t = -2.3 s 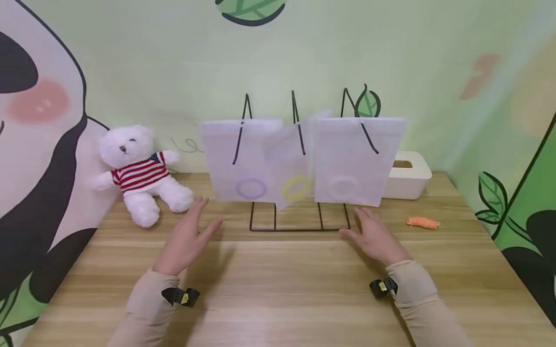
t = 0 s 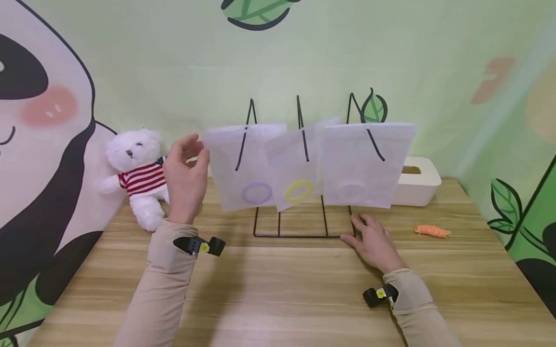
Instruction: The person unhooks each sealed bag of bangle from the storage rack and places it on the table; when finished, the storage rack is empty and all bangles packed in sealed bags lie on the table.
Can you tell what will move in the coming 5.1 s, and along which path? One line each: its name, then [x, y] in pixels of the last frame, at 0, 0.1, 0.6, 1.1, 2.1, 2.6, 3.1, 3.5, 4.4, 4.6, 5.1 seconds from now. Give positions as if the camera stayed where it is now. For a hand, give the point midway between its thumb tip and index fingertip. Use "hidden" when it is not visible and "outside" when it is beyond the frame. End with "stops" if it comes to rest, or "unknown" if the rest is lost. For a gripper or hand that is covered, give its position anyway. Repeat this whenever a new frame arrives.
translucent sealed bag with purple bangle: [248, 168] [247, 168] [247, 169] [245, 170] [245, 179] [244, 182] [242, 187] [241, 189] [237, 194] [237, 197] [237, 199]
left hand: [206, 145] [206, 145] [211, 147] [219, 149] [217, 152] [216, 156] [214, 158] [211, 162] [207, 166] [206, 167] [205, 171]

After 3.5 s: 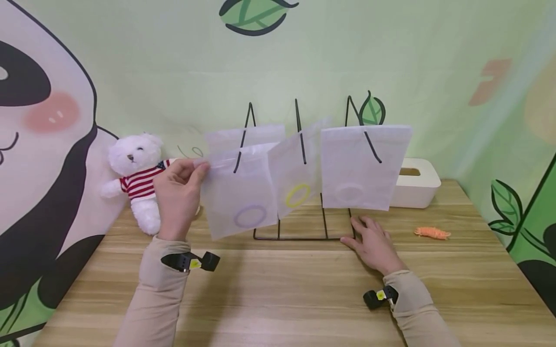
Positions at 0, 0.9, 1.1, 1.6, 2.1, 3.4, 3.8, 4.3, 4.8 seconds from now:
translucent sealed bag with purple bangle: [240, 192] [236, 197] [236, 200] [236, 202] [235, 205] [229, 209] [221, 211] [197, 218] [176, 225]
left hand: [210, 165] [206, 169] [205, 170] [204, 175] [201, 177] [192, 179] [181, 182] [154, 187] [131, 192]

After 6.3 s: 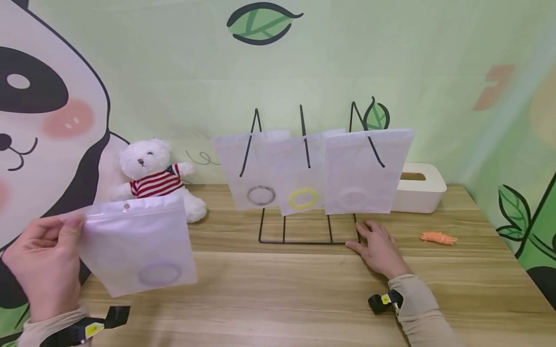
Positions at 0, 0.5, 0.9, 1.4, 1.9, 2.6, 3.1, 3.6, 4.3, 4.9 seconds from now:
translucent sealed bag with purple bangle: [136, 245] [120, 255] [119, 260] [128, 261] [150, 254] [155, 261] [153, 281] [153, 289] stops
left hand: [93, 210] [80, 217] [83, 220] [91, 221] [102, 219] [112, 220] [122, 231] [128, 239] stops

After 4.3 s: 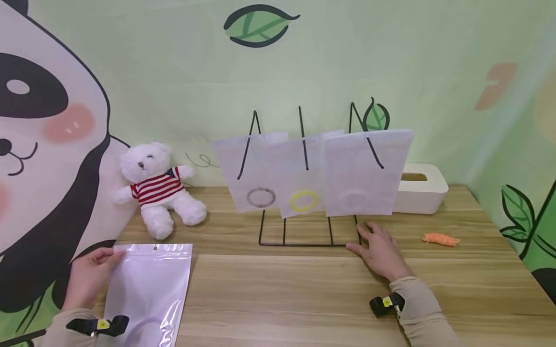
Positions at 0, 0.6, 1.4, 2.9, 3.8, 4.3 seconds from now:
translucent sealed bag with purple bangle: [148, 296] [147, 296] [150, 296] [133, 295] stops
left hand: [133, 246] [132, 243] [135, 237] [140, 221] [190, 181] [213, 163]

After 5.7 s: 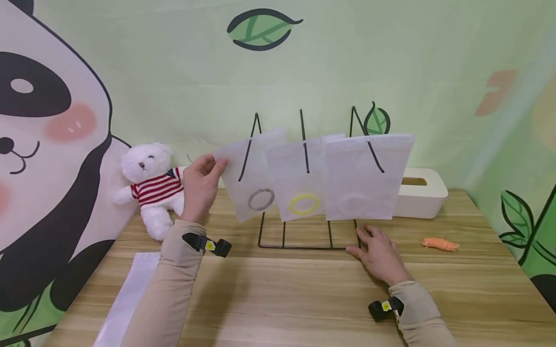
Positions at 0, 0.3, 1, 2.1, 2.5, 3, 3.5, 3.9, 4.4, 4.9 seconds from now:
translucent sealed bag with dark grey bangle: [249, 176] [249, 177] [248, 179] [247, 184] [246, 184] [245, 187] [244, 189] [243, 190] [244, 192] [244, 195]
left hand: [228, 158] [231, 158] [231, 158] [228, 160] [228, 160] [226, 161] [225, 162] [223, 165] stops

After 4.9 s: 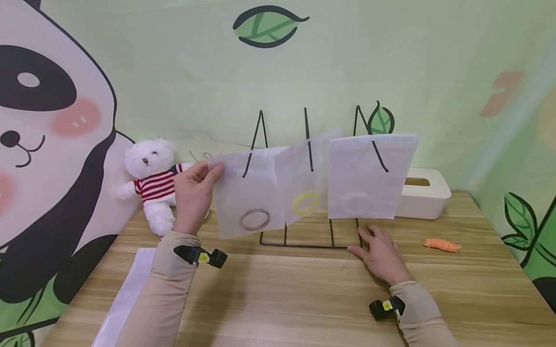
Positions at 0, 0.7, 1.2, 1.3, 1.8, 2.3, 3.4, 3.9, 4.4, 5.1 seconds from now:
translucent sealed bag with dark grey bangle: [248, 193] [247, 196] [246, 197] [246, 198] [244, 200] [243, 203] [242, 208] [242, 210] [241, 212] [234, 220]
left hand: [226, 165] [225, 167] [223, 169] [223, 170] [222, 173] [220, 174] [217, 178] [216, 180] [214, 181] [205, 192]

